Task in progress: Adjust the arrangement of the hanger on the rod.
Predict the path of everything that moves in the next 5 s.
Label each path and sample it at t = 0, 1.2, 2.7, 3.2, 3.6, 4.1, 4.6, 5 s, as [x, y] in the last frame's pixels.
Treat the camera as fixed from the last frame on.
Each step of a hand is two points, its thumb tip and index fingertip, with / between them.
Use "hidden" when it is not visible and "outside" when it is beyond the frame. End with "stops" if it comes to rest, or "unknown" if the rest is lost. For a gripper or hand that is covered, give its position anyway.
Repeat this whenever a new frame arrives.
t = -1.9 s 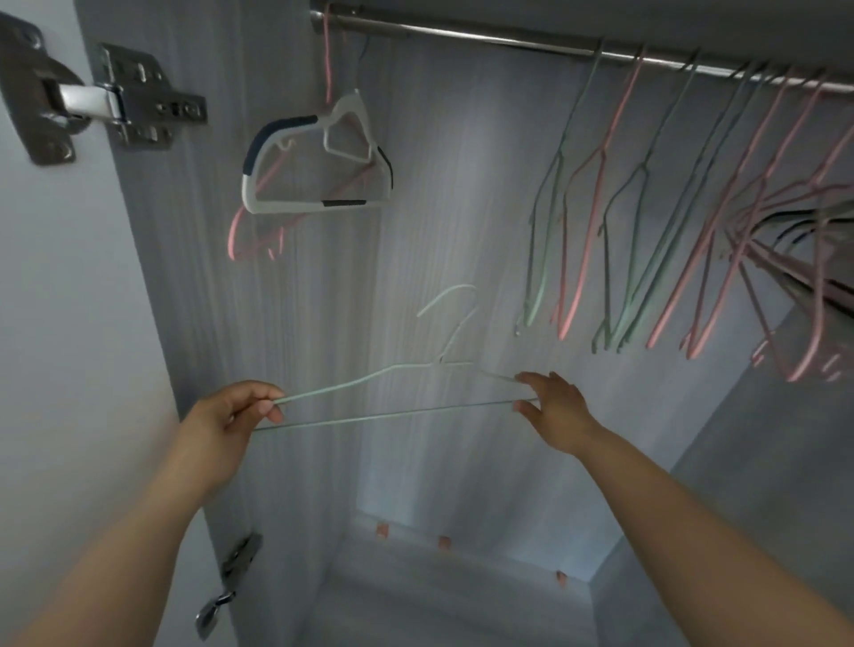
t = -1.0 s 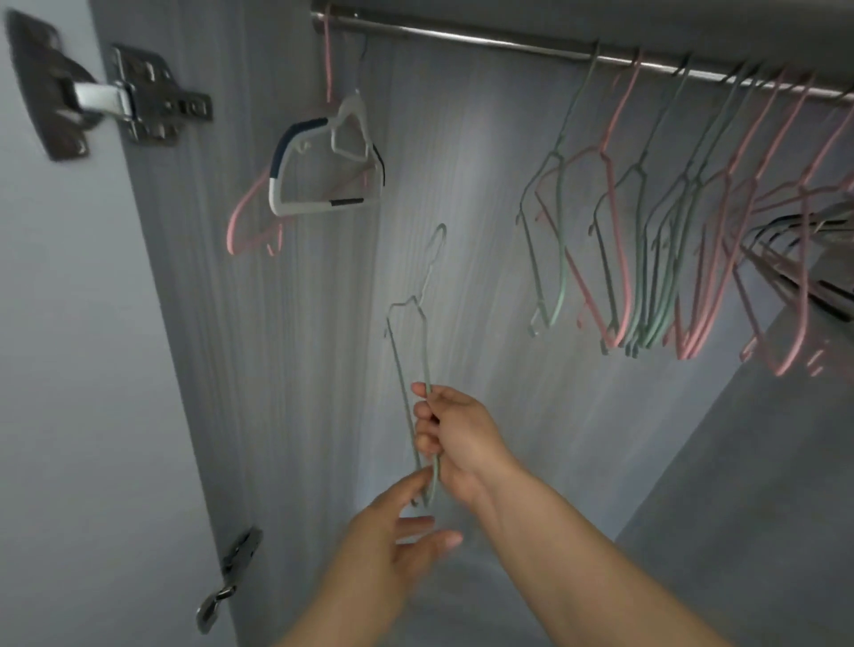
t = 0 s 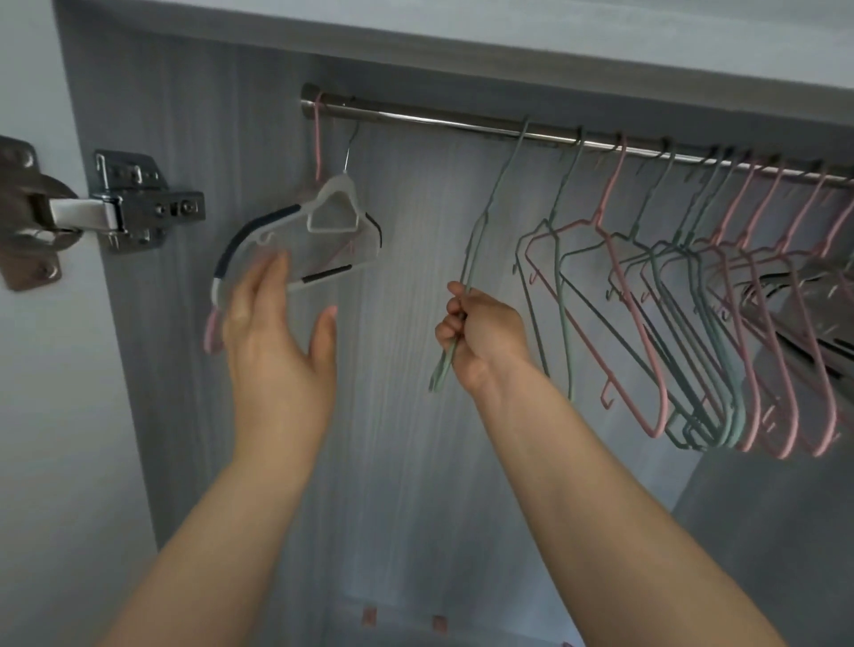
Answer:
white hanger with navy grips: [307, 243] [360, 227] [441, 578] [368, 496] [317, 322] [363, 220] [352, 250] [352, 250]
pink wire hanger: [300, 233] [300, 233] [300, 233] [300, 233] [300, 233] [300, 233] [283, 251] [293, 225]
left hand: [326, 307]/[281, 251] [315, 214]/[329, 199] [335, 642]/[324, 582] unknown
right hand: [465, 309]/[443, 290] [402, 472]/[383, 387] [514, 557]/[519, 578] [350, 559]/[338, 521] [246, 394]/[272, 348] [328, 239]/[322, 235] [268, 279]/[328, 220] [265, 293]/[288, 247]

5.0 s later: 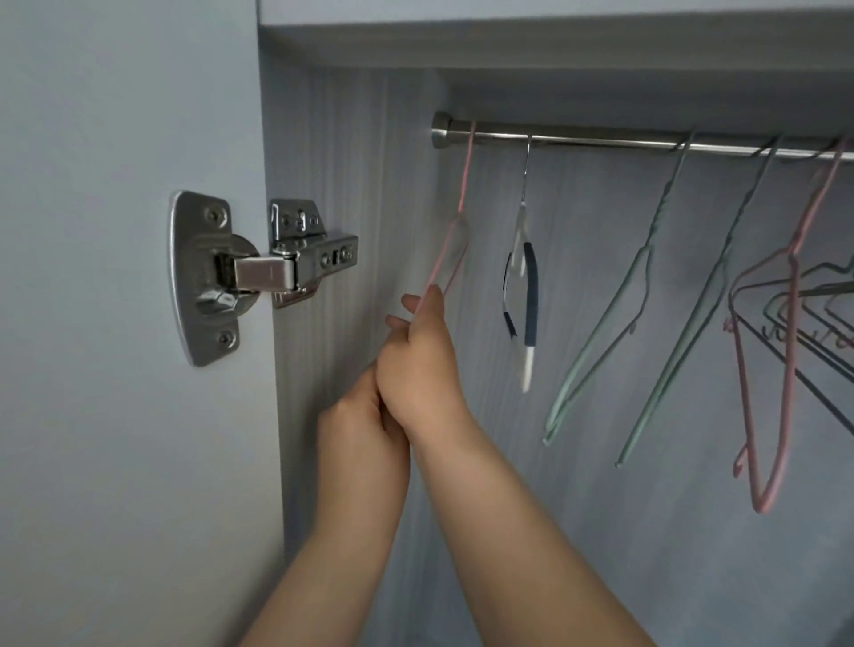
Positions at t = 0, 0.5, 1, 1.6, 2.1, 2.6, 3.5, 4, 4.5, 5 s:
mint green wire hanger: [611, 327] [611, 327] [611, 327] [628, 316] [610, 313] [619, 318] [555, 320] [547, 313] [539, 324] [539, 324]
white hanger with navy grips: [522, 293] [522, 293] [522, 293] [513, 306] [502, 292] [504, 301] stops
pink wire hanger: [443, 267] [440, 286] [436, 307] stops
mint green wire hanger: [687, 347] [687, 347] [687, 347] [687, 347] [687, 347] [687, 347] [687, 347] [687, 347] [687, 347] [705, 328]
right hand: [400, 337]/[420, 286] [365, 351]/[431, 295] [606, 303]/[594, 214] [569, 323]/[619, 306] [522, 328]/[588, 333] [575, 322]/[566, 316] [548, 332]/[536, 328] [545, 332]/[525, 331] [635, 290]/[681, 218] [695, 357]/[733, 330]

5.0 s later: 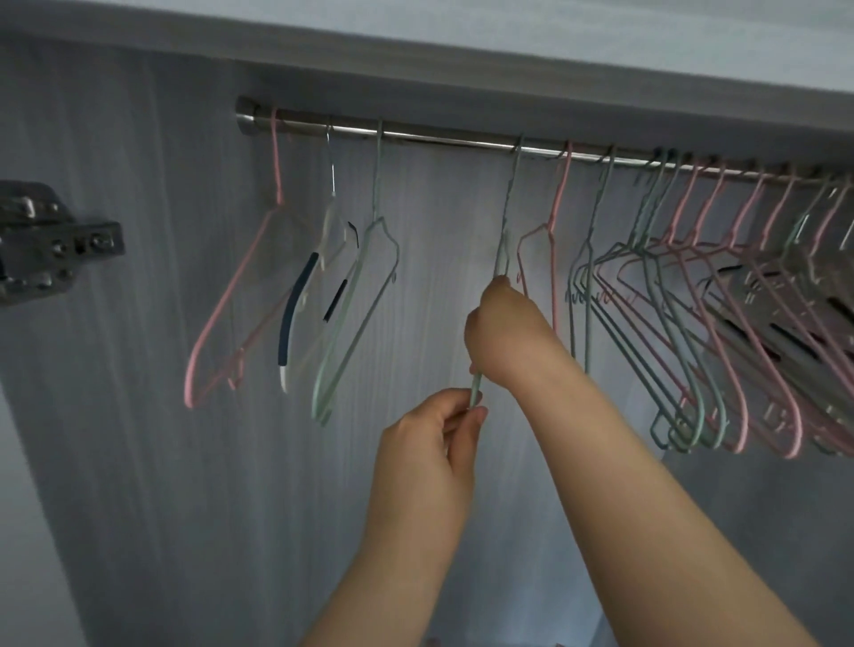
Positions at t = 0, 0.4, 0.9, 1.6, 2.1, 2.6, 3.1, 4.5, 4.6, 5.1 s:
mint green wire hanger: [494, 293] [431, 299] [422, 298] [431, 310] stops
pink wire hanger: [540, 287] [540, 287] [540, 287] [540, 287] [567, 319] [491, 312] stops
mint green wire hanger: [582, 313] [582, 313] [582, 313] [582, 313] [582, 313] [582, 313] [582, 313] [511, 319] [520, 318] [547, 318]
left hand: [480, 405]/[492, 413] [433, 404]/[438, 413] [415, 413]/[421, 440] [621, 416]/[602, 386] [550, 401]/[531, 365] [509, 422]/[531, 410] [494, 421]/[511, 402] [507, 420]/[521, 398] [511, 423]/[512, 395] [657, 427]/[658, 410]
right hand: [476, 317]/[508, 293] [431, 305]/[420, 302] [412, 309]/[411, 297] [570, 343]/[579, 312] [537, 327]/[555, 306] [481, 314]/[468, 296] [546, 294]/[581, 222] [495, 338]/[494, 307] [511, 331]/[508, 303] [660, 359]/[659, 336]

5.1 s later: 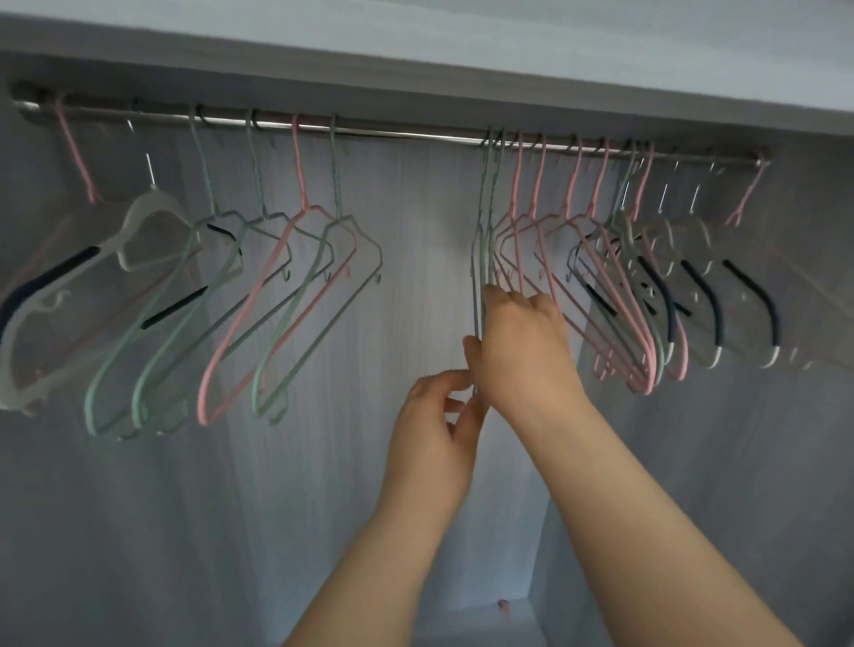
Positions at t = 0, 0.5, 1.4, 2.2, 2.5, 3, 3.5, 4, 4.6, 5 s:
mint green wire hanger: [479, 307] [413, 309] [385, 305] [405, 306] stops
mint green wire hanger: [491, 273] [491, 273] [491, 273] [479, 298] [426, 302] [442, 302] stops
pink wire hanger: [514, 273] [514, 273] [514, 273] [514, 273] [514, 273] [514, 273] [504, 297] [480, 288] [499, 298] [495, 295]
left hand: [479, 392]/[483, 376] [426, 395]/[445, 384] [399, 410]/[419, 394] [498, 407]/[491, 361] [451, 395]/[451, 355] [481, 436]/[482, 403] [625, 504]/[580, 407] [547, 401]/[527, 351] [570, 398]/[532, 350] [540, 377]/[532, 335]
right hand: [481, 329]/[484, 307] [418, 323]/[406, 315] [388, 329]/[386, 303] [525, 318]/[522, 344] [470, 320]/[476, 349] [455, 302]/[481, 267] [523, 297]/[523, 291] [498, 284]/[487, 279] [529, 289]/[513, 295] [517, 272]/[503, 258]

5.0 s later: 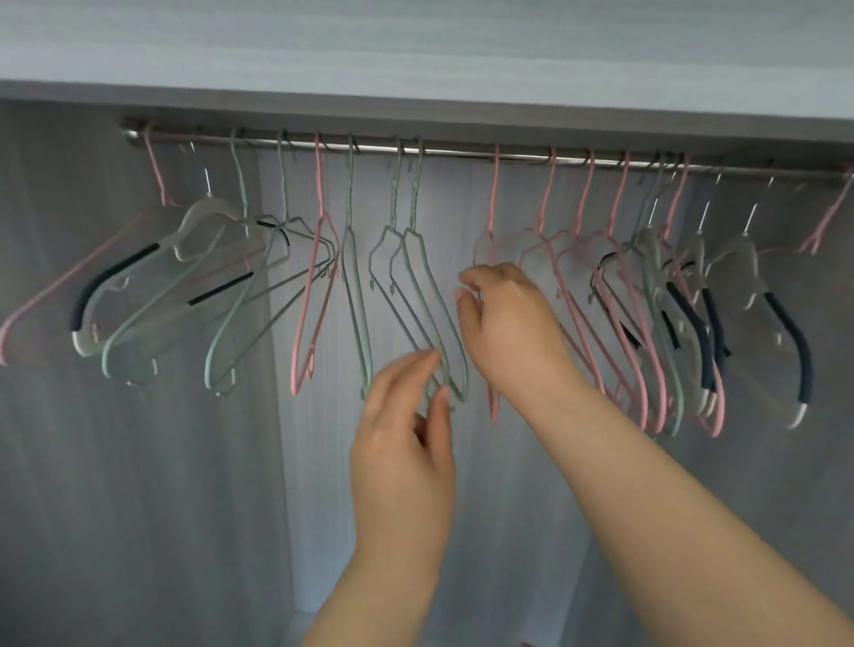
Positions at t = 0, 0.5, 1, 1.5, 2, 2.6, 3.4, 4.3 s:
mint green wire hanger: [430, 307] [422, 310] [442, 315] [428, 316] [409, 315] [440, 315] stops
pink wire hanger: [490, 313] [490, 313] [490, 313] [490, 313] [490, 313] [490, 313] [490, 313] [467, 307]
pink wire hanger: [554, 307] [554, 307] [554, 307] [554, 307] [554, 307] [540, 313] [517, 316] [510, 315]
left hand: [447, 386]/[445, 343] [413, 374]/[427, 388] [396, 377]/[415, 363] [392, 385]/[380, 341] [379, 389]/[378, 349] [564, 423]/[553, 366] [539, 415]/[545, 379] [454, 358]/[458, 359]
right hand: [465, 282]/[465, 268] [441, 331]/[446, 349] [452, 332]/[450, 353] [439, 333]/[432, 351] [425, 334]/[423, 355] [554, 337]/[558, 322] [514, 338]/[520, 323] [531, 321]/[516, 342]

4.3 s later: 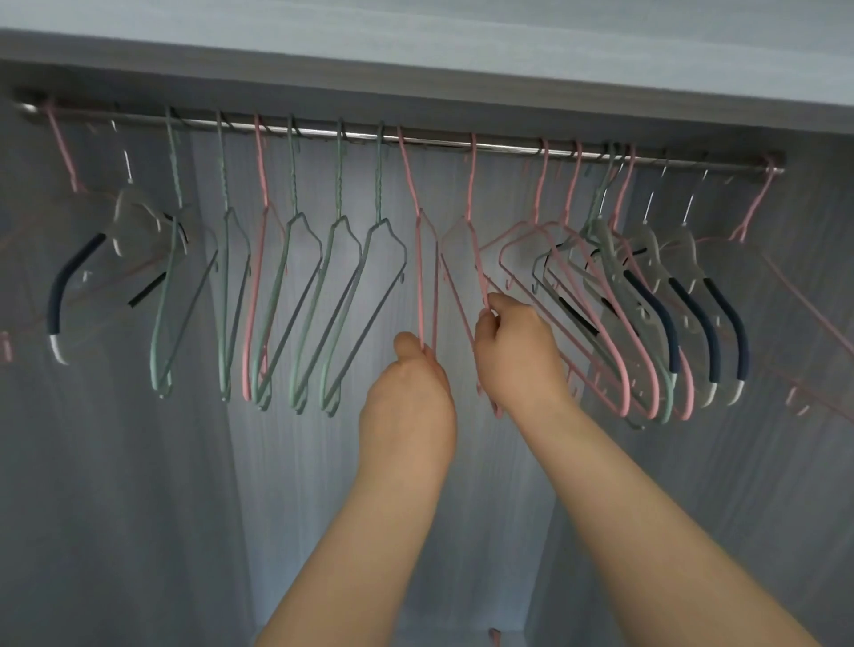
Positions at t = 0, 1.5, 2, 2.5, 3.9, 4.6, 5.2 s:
pink wire hanger: [427, 300] [455, 308] stops
pink wire hanger: [471, 307] [490, 309] stops
pink wire hanger: [560, 310] [550, 316] [534, 309] [546, 313] stops
pink wire hanger: [587, 310] [587, 310] [587, 310] [587, 310] [612, 301] [663, 316] [663, 316]
left hand: [415, 353]/[420, 353] [596, 410]/[593, 375] [556, 408]/[561, 377] [634, 434]/[635, 379] [689, 458]/[667, 387] [684, 428]/[658, 385] [663, 410]/[676, 385]
right hand: [492, 312]/[478, 334] [574, 360]/[569, 333] [552, 353]/[544, 327] [648, 314]/[650, 309] [702, 327]/[688, 299] [638, 342]/[637, 340] [630, 317]/[622, 338]

